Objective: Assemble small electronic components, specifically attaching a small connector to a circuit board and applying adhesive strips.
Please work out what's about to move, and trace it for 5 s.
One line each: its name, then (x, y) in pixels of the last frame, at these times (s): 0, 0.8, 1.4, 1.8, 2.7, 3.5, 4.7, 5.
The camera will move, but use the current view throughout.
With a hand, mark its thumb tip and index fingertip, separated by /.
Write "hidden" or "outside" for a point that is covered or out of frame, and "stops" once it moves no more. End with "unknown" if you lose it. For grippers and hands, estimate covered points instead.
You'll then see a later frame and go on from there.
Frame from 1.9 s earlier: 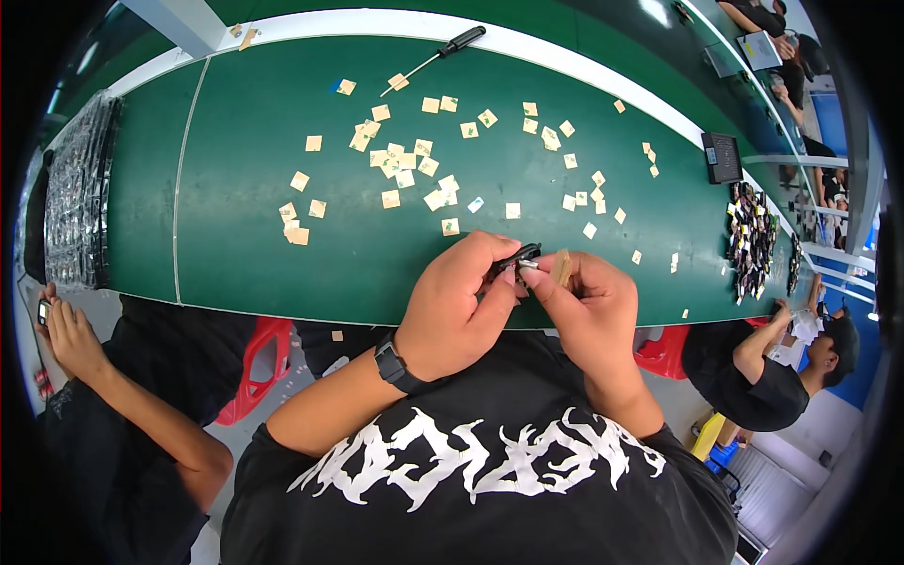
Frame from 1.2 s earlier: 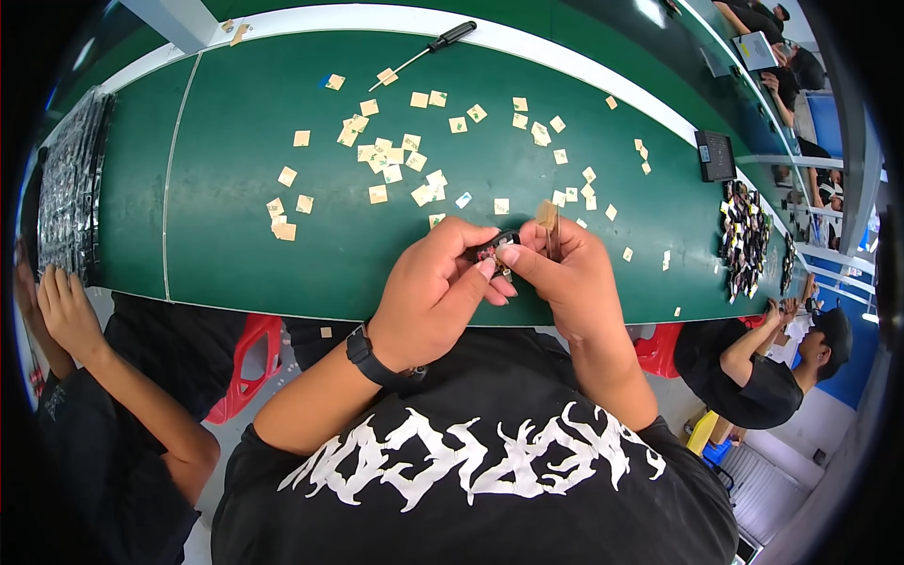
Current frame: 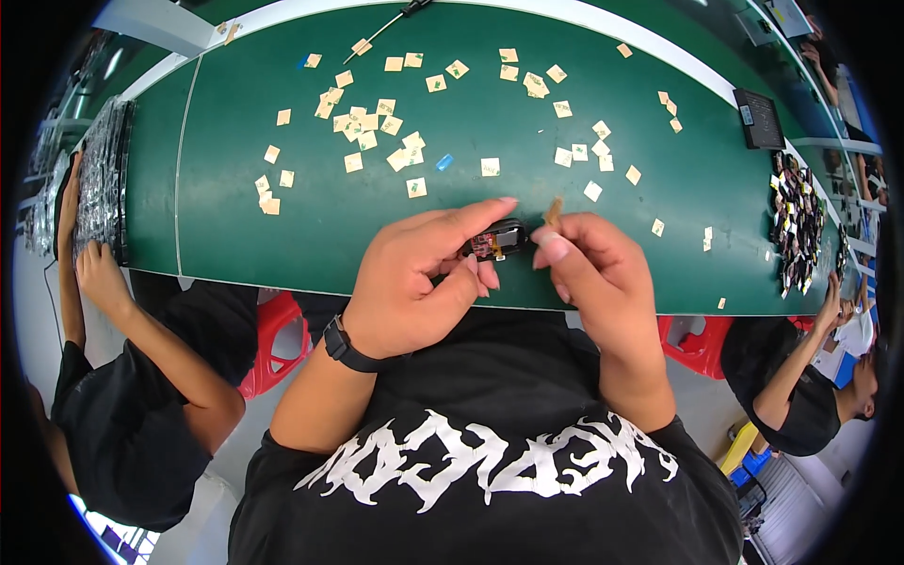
black watch case with circuit board: (496, 242) (188, 190) (183, 203) (184, 213) (184, 213) hidden hidden hidden
black watch case with circuit board: hidden hidden (773, 182) (763, 199) (574, 261) (593, 269) (588, 267) (580, 265)
metal tweezers: (554, 233) hidden hidden hidden (617, 275) (608, 276) (600, 282) (609, 289)
wad of tan adhesive backing papers: (554, 212) (761, 202) (767, 168) (741, 184) (600, 263) (594, 264) (586, 270) (585, 271)
left hand: (460, 266)/(506, 208) (184, 199)/(181, 187) (194, 189)/(170, 174) (481, 230)/(494, 197) (571, 277)/(592, 231) (582, 280)/(615, 237) (579, 282)/(601, 238) (582, 281)/(597, 241)
right hand: (546, 244)/(540, 249) (754, 214)/(766, 211) (773, 185)/(775, 186) (750, 225)/(759, 214) (622, 285)/(632, 271) (617, 289)/(621, 273) (608, 292)/(608, 279) (604, 292)/(607, 286)

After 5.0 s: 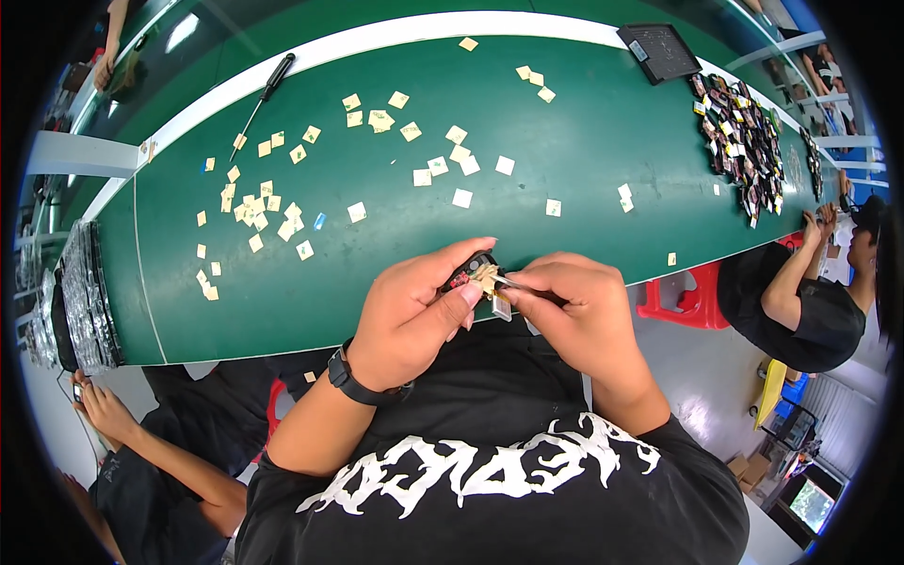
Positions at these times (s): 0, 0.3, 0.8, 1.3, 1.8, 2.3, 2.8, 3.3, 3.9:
black watch case with circuit board: (472, 274) (472, 275) (477, 271) (478, 270) (483, 277) (480, 277) (478, 278) (490, 279) (474, 276)
wad of tan adhesive backing papers: (486, 277) (521, 266) (499, 266) (488, 270) (492, 277) (486, 279) (511, 278) (496, 277) (488, 276)
right hand: (514, 292)/(514, 285) (522, 303)/(522, 284) (527, 292)/(530, 279) (517, 289)/(517, 279) (519, 295)/(521, 288) (516, 297)/(516, 286) (531, 299)/(529, 293) (520, 294)/(520, 290) (509, 296)/(512, 293)

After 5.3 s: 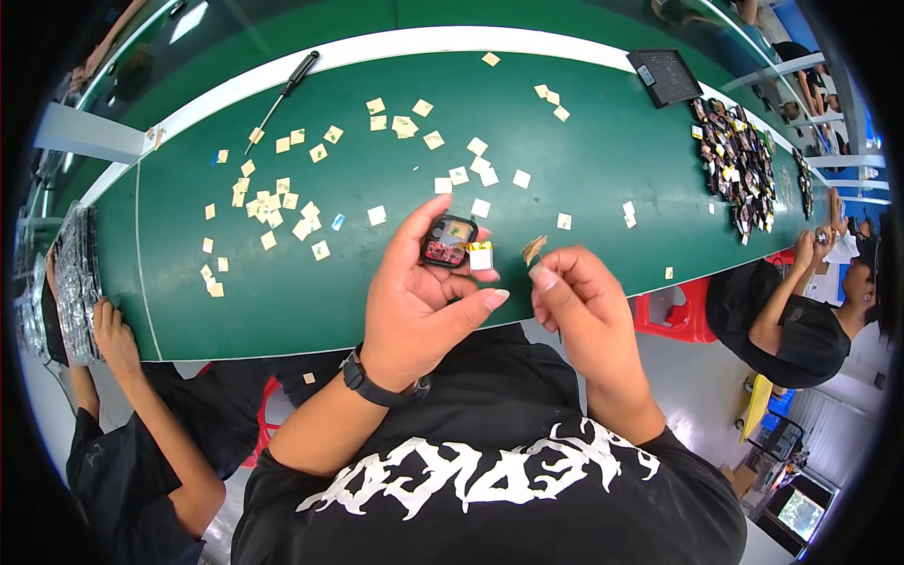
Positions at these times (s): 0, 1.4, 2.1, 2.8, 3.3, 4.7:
black watch case with circuit board: (449, 242) (359, 281) (329, 264) (382, 277) (394, 283) (398, 282)
metal tweezers: (538, 268) (501, 274) (497, 224) (432, 264) (417, 279) (443, 324)
wad of tan adhesive backing papers: (534, 250) (415, 276) (452, 236) (455, 227) stops
square adhesive backing paper with green print: (453, 229) hidden (331, 256) (382, 265) (393, 273) (414, 348)
left hand: (492, 296)/(446, 196) (405, 283)/(363, 210) (355, 250)/(372, 239) (379, 308)/(377, 220) (393, 304)/(402, 239) (399, 301)/(414, 267)
right hand: (544, 270)/(536, 280) (462, 299)/(469, 281) (471, 242)/(469, 239) (464, 280)/(451, 259) (452, 295)/(437, 273) (430, 317)/(419, 287)

